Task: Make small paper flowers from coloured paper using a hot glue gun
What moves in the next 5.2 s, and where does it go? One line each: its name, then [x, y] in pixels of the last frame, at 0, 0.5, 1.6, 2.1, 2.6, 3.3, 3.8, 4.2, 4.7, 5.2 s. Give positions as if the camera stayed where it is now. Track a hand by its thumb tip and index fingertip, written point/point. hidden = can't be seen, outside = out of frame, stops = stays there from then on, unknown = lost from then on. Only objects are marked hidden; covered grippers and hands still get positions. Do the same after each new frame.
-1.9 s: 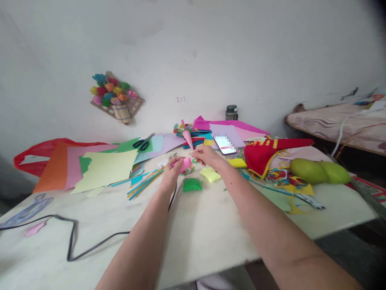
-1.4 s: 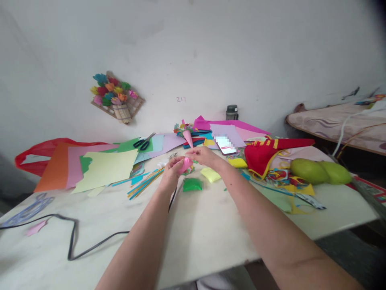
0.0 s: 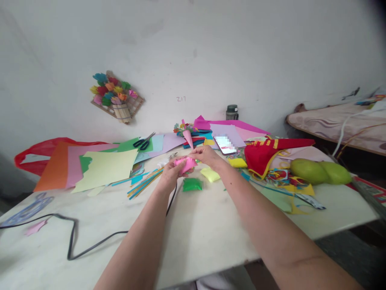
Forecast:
pink clay packet: [187, 165] [188, 165] [213, 151] [215, 154] [219, 158] stops
left hand: [187, 161]/[187, 157] [186, 160]/[185, 158] [180, 157]/[179, 154] [183, 157]/[182, 155] [188, 160]/[190, 159] [182, 157]/[183, 163] [181, 157]/[182, 164] [181, 158]/[180, 166] [177, 155]/[179, 162] [178, 155]/[180, 165]
right hand: [190, 156]/[190, 158] [190, 156]/[189, 157] [219, 145]/[219, 149] [205, 145]/[202, 147] [186, 153]/[182, 152] [183, 158]/[181, 159] [183, 159]/[179, 159] [184, 160]/[181, 162] [193, 155]/[192, 152] [188, 154]/[190, 157]

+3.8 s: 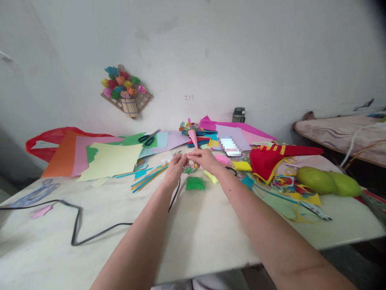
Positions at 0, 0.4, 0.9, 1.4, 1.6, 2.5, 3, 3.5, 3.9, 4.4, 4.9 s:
small pink clay piece: [187, 156] [187, 157] [198, 153] [196, 156] [197, 155] [198, 155] [200, 154] [202, 154] [204, 154] [204, 154] [199, 158]
left hand: [187, 155]/[187, 162] [187, 156]/[185, 164] [184, 152]/[184, 160] [184, 153]/[185, 163] [186, 153]/[188, 163] [190, 157]/[191, 158] [196, 160]/[193, 159] [203, 161]/[201, 162] [203, 164]/[205, 162] [182, 160]/[182, 158] [176, 170]/[178, 164]
right hand: [188, 157]/[185, 157] [189, 158]/[186, 160] [199, 154]/[197, 151] [194, 152]/[196, 156] [194, 150]/[196, 157] [196, 151]/[195, 153] [199, 147]/[198, 151] [202, 149]/[202, 150] [202, 148]/[204, 149] [203, 150]/[205, 153] [197, 155]/[200, 158]

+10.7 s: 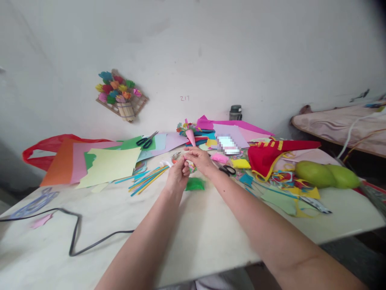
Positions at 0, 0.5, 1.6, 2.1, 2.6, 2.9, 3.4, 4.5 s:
small pink clay piece: [186, 160] [185, 159] [185, 158] [184, 159] [183, 158] [183, 158] [184, 158] [208, 188]
left hand: [184, 155]/[185, 159] [185, 154]/[186, 159] [184, 155]/[186, 160] [183, 155]/[185, 161] [183, 157]/[183, 161] [184, 155]/[186, 160] [184, 154]/[185, 161] [198, 165]/[196, 167]
right hand: [186, 155]/[184, 158] [186, 156]/[184, 157] [186, 155]/[184, 160] [185, 157]/[180, 158] [185, 159]/[178, 157] [185, 158]/[181, 156] [186, 159]/[184, 158] [196, 160]/[197, 162]

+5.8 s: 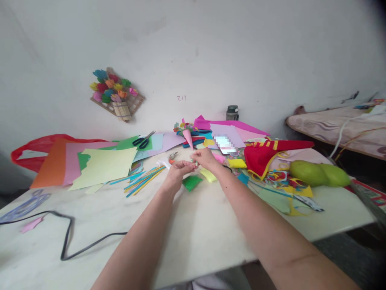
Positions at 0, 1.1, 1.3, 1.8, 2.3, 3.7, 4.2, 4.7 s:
small pink clay piece: [197, 164] [182, 159] [181, 159] stops
left hand: [194, 165]/[194, 166] [181, 155]/[182, 162] [182, 157]/[182, 162] [181, 157]/[180, 162] [181, 155]/[182, 162] [181, 156]/[182, 159] [182, 156]/[181, 159] [180, 156]/[179, 160]
right hand: [192, 157]/[192, 161] [182, 158]/[183, 157] [181, 158]/[182, 158] [181, 158]/[180, 158] stops

